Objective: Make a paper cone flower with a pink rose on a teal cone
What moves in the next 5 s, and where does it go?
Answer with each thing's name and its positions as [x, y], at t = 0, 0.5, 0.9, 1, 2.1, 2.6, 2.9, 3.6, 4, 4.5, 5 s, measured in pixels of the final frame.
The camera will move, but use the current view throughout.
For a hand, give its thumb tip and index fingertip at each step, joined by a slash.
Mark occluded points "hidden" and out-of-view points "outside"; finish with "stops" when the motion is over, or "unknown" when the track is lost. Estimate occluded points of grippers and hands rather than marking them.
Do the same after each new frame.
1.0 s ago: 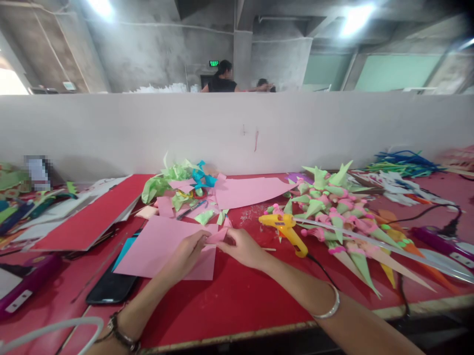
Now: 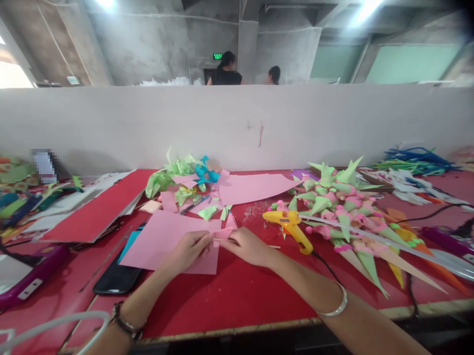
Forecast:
thin wooden stick: [247, 243] [249, 243] [236, 242] [236, 243] [247, 246] [253, 243] [238, 242] [255, 245] [244, 246] [252, 243] [244, 246]
small pink paper piece: [222, 235] [220, 237] [222, 236] [222, 237] [215, 241] [212, 239] [222, 239] [216, 237] [218, 243] [217, 237] [219, 244]
right hand: [218, 241]/[222, 250] [216, 243]/[219, 243] [219, 241]/[221, 255] [219, 242]/[222, 257] [223, 243]/[218, 245] [221, 241]/[214, 237] [220, 243]/[219, 253] [228, 241]/[222, 243] [220, 244]/[223, 256] [227, 241]/[225, 243] [220, 247]/[226, 257]

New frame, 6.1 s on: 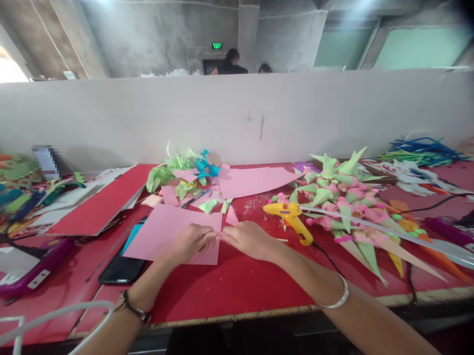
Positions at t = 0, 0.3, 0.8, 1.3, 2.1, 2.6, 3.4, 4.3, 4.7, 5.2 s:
thin wooden stick: [251, 237] [252, 232] [251, 232] [257, 215] [239, 227] [231, 230] [231, 222] [237, 227] [233, 228] [232, 231]
small pink paper piece: [219, 236] [220, 233] [219, 230] [209, 225] hidden hidden hidden hidden hidden hidden
small pink paper piece: [231, 216] [231, 216] [231, 216] [231, 217] [215, 223] [215, 233] [214, 214] [221, 222] stops
left hand: [216, 232]/[210, 248] [216, 230]/[211, 253] [215, 227]/[213, 244] [206, 226]/[201, 235] [213, 228]/[214, 236] [218, 231]/[219, 245] [210, 219]/[211, 230] [215, 226]/[212, 238] [215, 226]/[218, 225] [217, 232]/[211, 250]
right hand: [221, 237]/[229, 240] [221, 235]/[227, 233] [223, 233]/[226, 230] [236, 220]/[240, 220] [220, 230]/[226, 238] [217, 235]/[219, 241] [226, 222]/[219, 225] [220, 229]/[221, 230] [222, 228]/[222, 236] [220, 233]/[231, 245]

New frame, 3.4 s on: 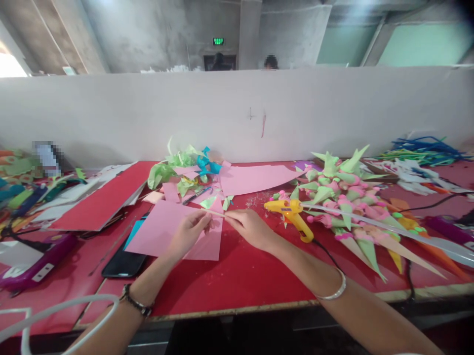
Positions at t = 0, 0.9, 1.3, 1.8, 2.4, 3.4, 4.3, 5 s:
thin wooden stick: [233, 218] [238, 223] [234, 223] [233, 227] [233, 230] [229, 231] [233, 228] [238, 232]
small pink paper piece: [216, 210] [223, 217] [222, 215] [221, 218] [221, 223] [221, 226] stops
left hand: [211, 214]/[212, 225] [217, 222]/[214, 233] [216, 221]/[219, 221] [219, 227]/[212, 245] [217, 221]/[207, 242] [212, 221]/[209, 243] [211, 217]/[205, 239] [210, 222]/[212, 243]
right hand: [227, 218]/[221, 221] [221, 225]/[222, 226] [223, 223]/[223, 232] [221, 228]/[232, 240] [219, 233]/[219, 230] [219, 234]/[221, 246] [219, 229]/[211, 227] [220, 231]/[227, 249]

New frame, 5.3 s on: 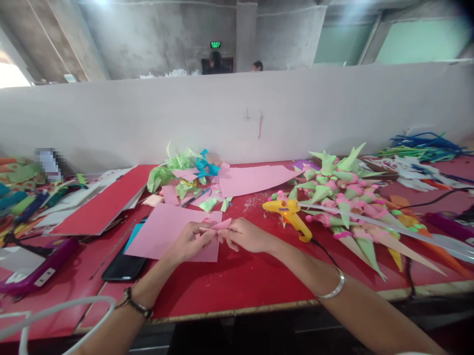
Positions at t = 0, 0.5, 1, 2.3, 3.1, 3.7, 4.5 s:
thin wooden stick: [233, 232] [239, 234] [244, 233] [244, 228] [253, 231] [244, 233] [254, 229]
left hand: [216, 228]/[215, 245] [212, 220]/[208, 248] [210, 218]/[207, 244] [211, 219]/[204, 236] [214, 223]/[206, 243] [218, 230]/[212, 240] [217, 222]/[204, 243]
right hand: [219, 231]/[223, 248] [218, 232]/[218, 243] [223, 232]/[215, 226] [224, 231]/[217, 229] [226, 230]/[223, 230] [222, 235]/[221, 239] [227, 230]/[225, 230]

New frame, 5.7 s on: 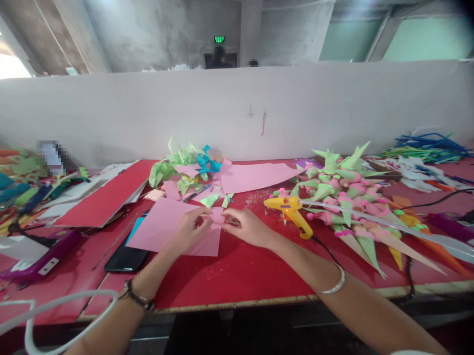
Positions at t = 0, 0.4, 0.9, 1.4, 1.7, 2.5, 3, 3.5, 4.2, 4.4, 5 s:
thin wooden stick: [238, 218] [231, 214] [230, 196] stops
small pink paper piece: [217, 218] [196, 203] [187, 200] [220, 230] [222, 227] [222, 227] [225, 228] [223, 220] [224, 222] [224, 227] [224, 230]
left hand: [210, 219]/[214, 217] [192, 204]/[194, 209] [181, 201]/[183, 209] [217, 232]/[218, 232] [223, 234]/[221, 238] [223, 235]/[217, 239] [222, 232]/[219, 243] [214, 227]/[218, 228] [215, 227]/[219, 230] [219, 231]/[222, 234] [223, 236]/[225, 238]
right hand: [223, 226]/[218, 218] [232, 218]/[222, 215] [240, 209]/[233, 203] [221, 241]/[218, 230] [227, 234]/[221, 230] [229, 233]/[220, 232] [229, 225]/[226, 227] [232, 218]/[227, 219] [231, 223]/[227, 218] [229, 233]/[223, 225] [226, 232]/[223, 231]

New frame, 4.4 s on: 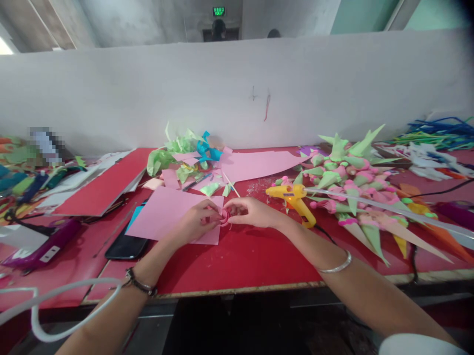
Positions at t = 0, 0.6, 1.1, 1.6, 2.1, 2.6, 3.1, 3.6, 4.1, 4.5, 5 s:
small pink paper piece: hidden hidden [204, 204] [202, 206] [202, 207] [217, 208] [218, 207] [218, 202] stops
small pink paper piece: [224, 216] [224, 218] [226, 217] [232, 206] [234, 206] [234, 206] hidden hidden hidden hidden hidden
left hand: [219, 220]/[222, 222] [223, 225]/[225, 226] [207, 204]/[207, 199] [203, 212]/[204, 200] [203, 205]/[206, 202] [215, 207]/[217, 213] [216, 205]/[221, 212] [215, 207]/[210, 200] [218, 209]/[221, 210] stops
right hand: [229, 222]/[223, 214] [226, 221]/[223, 220] [231, 207]/[228, 209] [237, 197]/[235, 201] [234, 197]/[231, 195] [220, 219]/[219, 207] [218, 215]/[227, 208] [222, 209]/[226, 202] [221, 212]/[219, 201] [222, 212]/[215, 203] [222, 212]/[216, 205]

